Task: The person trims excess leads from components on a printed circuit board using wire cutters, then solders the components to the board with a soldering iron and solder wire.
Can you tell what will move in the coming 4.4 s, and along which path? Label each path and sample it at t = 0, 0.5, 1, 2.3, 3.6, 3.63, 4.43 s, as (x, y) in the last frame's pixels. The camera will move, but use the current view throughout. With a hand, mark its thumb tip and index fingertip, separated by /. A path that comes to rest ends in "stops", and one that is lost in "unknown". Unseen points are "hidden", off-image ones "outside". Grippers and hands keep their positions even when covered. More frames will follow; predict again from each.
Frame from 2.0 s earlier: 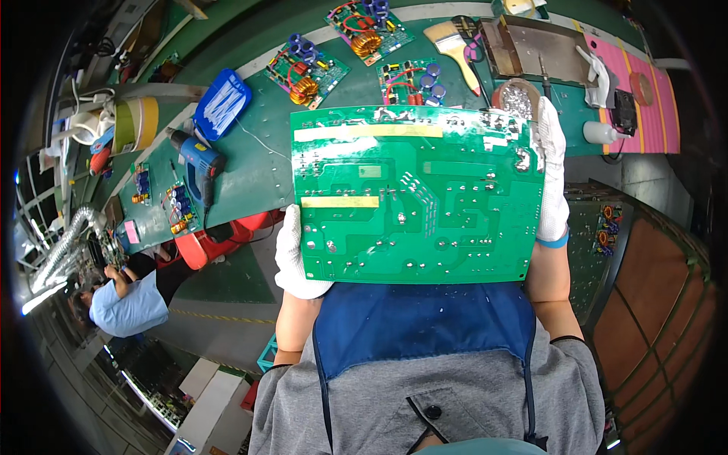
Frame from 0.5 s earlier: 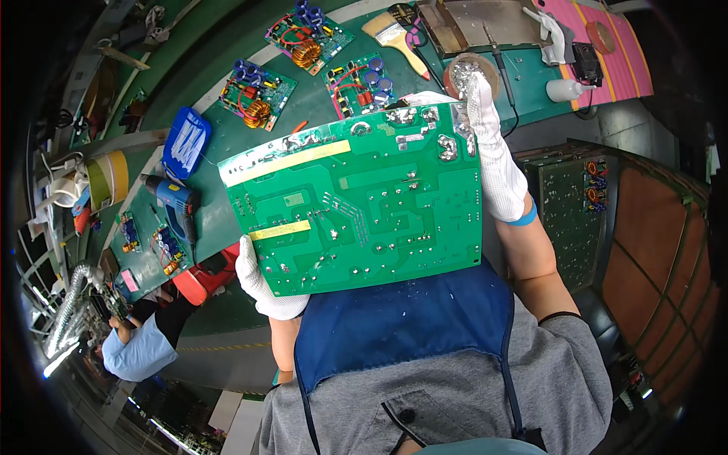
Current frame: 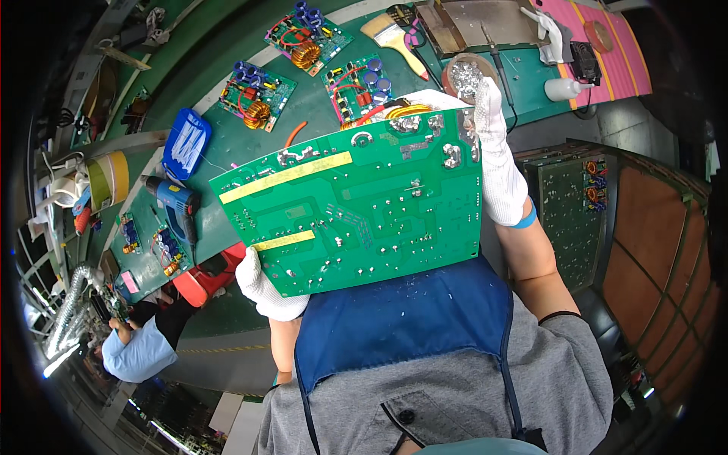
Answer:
green circuit board with copper coil and yellow tape strips: (353, 205) (351, 212) (347, 210) (362, 190) (361, 188) (361, 188) (361, 198)
left hand: (241, 254)/(258, 213) (238, 276)/(259, 228) (246, 276)/(257, 227) (241, 241)/(264, 205) (255, 221)/(278, 191) (255, 220)/(278, 190) (250, 246)/(270, 212)
right hand: (469, 101)/(437, 77) (492, 105)/(442, 90) (484, 100)/(429, 91) (463, 110)/(452, 63) (456, 123)/(457, 70) (457, 122)/(456, 69) (452, 119)/(450, 75)

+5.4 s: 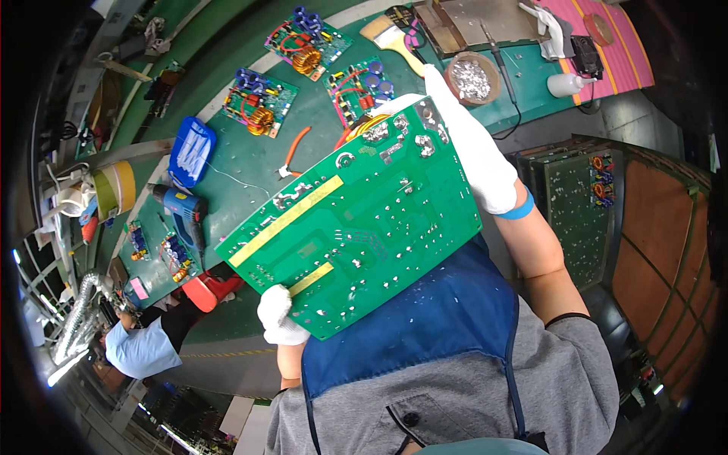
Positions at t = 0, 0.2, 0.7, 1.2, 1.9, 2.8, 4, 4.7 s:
green circuit board with copper coil and yellow tape strips: (355, 218) (337, 213) (330, 215) (331, 193) (331, 205) (339, 184) (347, 208) (344, 177)
soldering iron: (498, 59) (498, 59) (498, 59) (498, 59) (498, 59) (498, 59) (511, 41) (472, 90)
left hand: (276, 300)/(272, 275) (303, 291)/(287, 277) (292, 296)/(282, 268) (327, 282)/(322, 263) (323, 286)/(309, 259) (351, 288)/(324, 238) (332, 304)/(300, 267) (332, 267)/(341, 262)
right hand: (450, 128)/(419, 80) (436, 138)/(403, 87) (403, 145)/(377, 102) (379, 75)/(369, 78) (393, 108)/(336, 58) (379, 63)/(373, 81) (535, 56)/(522, 50) (518, 120)/(498, 81)

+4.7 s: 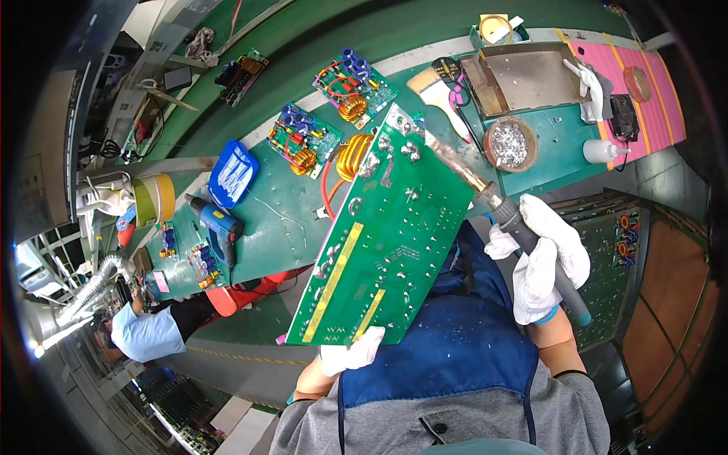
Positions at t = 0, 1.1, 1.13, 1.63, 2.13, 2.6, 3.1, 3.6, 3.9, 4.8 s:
green circuit board with copper coil and yellow tape strips: (379, 237) (369, 248) (369, 248) (371, 247) (370, 248) (369, 251) (365, 251) (359, 247) (357, 252) (371, 259)
soldering iron: (504, 214) (457, 232) (456, 233) (470, 241) (460, 241) (459, 241) (458, 251) (537, 194) (566, 107) (538, 112)
left hand: (356, 316)/(365, 314) (349, 318)/(352, 314) (349, 318)/(352, 314) (348, 321)/(350, 314) (348, 322)/(347, 314) (348, 324)/(345, 314) (347, 328)/(342, 316) (339, 330)/(331, 295) (313, 336)/(314, 303) (321, 334)/(323, 305)
right hand: (540, 240)/(531, 199) (477, 257)/(469, 227) (475, 256)/(466, 225) (480, 264)/(473, 235) (468, 257)/(462, 225) (481, 268)/(480, 236) (497, 276)/(496, 243) (576, 220)/(566, 187) (588, 114)/(564, 100) (542, 129)/(519, 127)

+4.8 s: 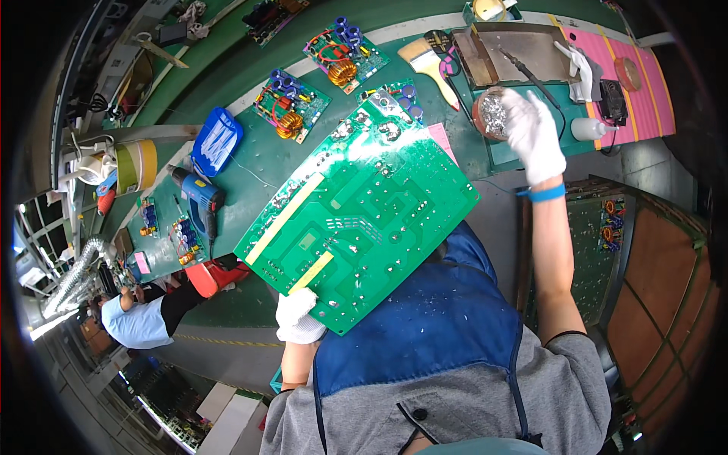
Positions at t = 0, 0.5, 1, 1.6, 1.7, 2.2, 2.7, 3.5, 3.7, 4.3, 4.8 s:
green circuit board with copper coil and yellow tape strips: (358, 214) (360, 207) (370, 215) (378, 204) (377, 201) (365, 202) (350, 221) (324, 223) (350, 215) (435, 165) (474, 161)
green circuit board with copper coil and blue capacitors: (271, 17) (271, 17) (271, 17) (271, 17) (271, 17) (271, 17) (271, 17) (271, 17) (271, 17) (271, 17) outside
left hand: (305, 295)/(308, 264) (281, 280)/(304, 232) (275, 274)/(297, 223) (284, 240)/(315, 197) (289, 239)/(317, 191) (292, 225)/(324, 172) unknown
right hand: (530, 95)/(508, 93) (422, 197)/(412, 144) (460, 155)/(422, 124) (451, 169)/(413, 133) (464, 205)/(421, 152) (431, 201)/(397, 155) (388, 221)/(390, 150) (366, 232)/(366, 161) (406, 188)/(388, 155) (467, 245)/(506, 171) (418, 228)/(497, 192)

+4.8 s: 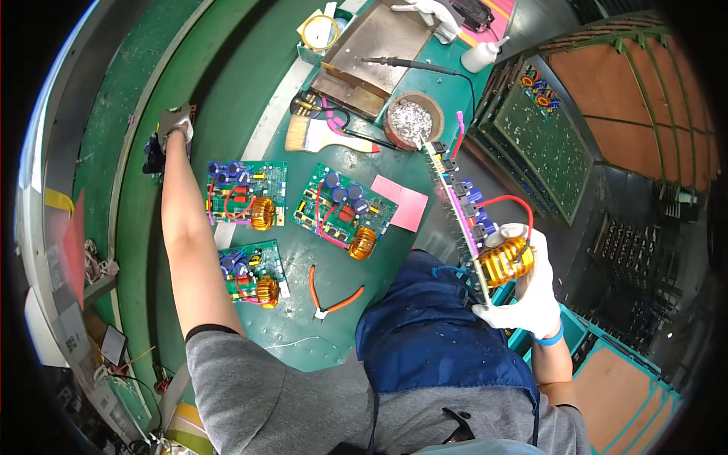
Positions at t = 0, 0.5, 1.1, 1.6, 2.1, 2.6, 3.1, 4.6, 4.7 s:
green circuit board with copper coil and yellow tape strips: (469, 222) (457, 247) (472, 291) (484, 323) (473, 330) (467, 329) (482, 308) (570, 131) (566, 129)
green circuit board with copper coil and blue capacitors: (168, 142) (159, 197) (304, 367) (318, 369) (318, 369) (318, 369) (318, 369) hidden hidden
left hand: (189, 97)/(167, 112) (153, 186)/(139, 181) (335, 366)/(322, 360) (370, 341)/(385, 314) (495, 313)/(476, 290) (493, 297)/(476, 273) (494, 284)/(477, 263) (505, 154)/(508, 165) (506, 155)/(508, 166)
right hand: (478, 312)/(507, 232) (486, 314)/(496, 239) (517, 318)/(508, 272) (538, 330)/(522, 303) (553, 324)/(533, 312) (529, 324)/(520, 303) (554, 303)/(542, 281) (559, 137)/(565, 135) (557, 135)/(563, 133)

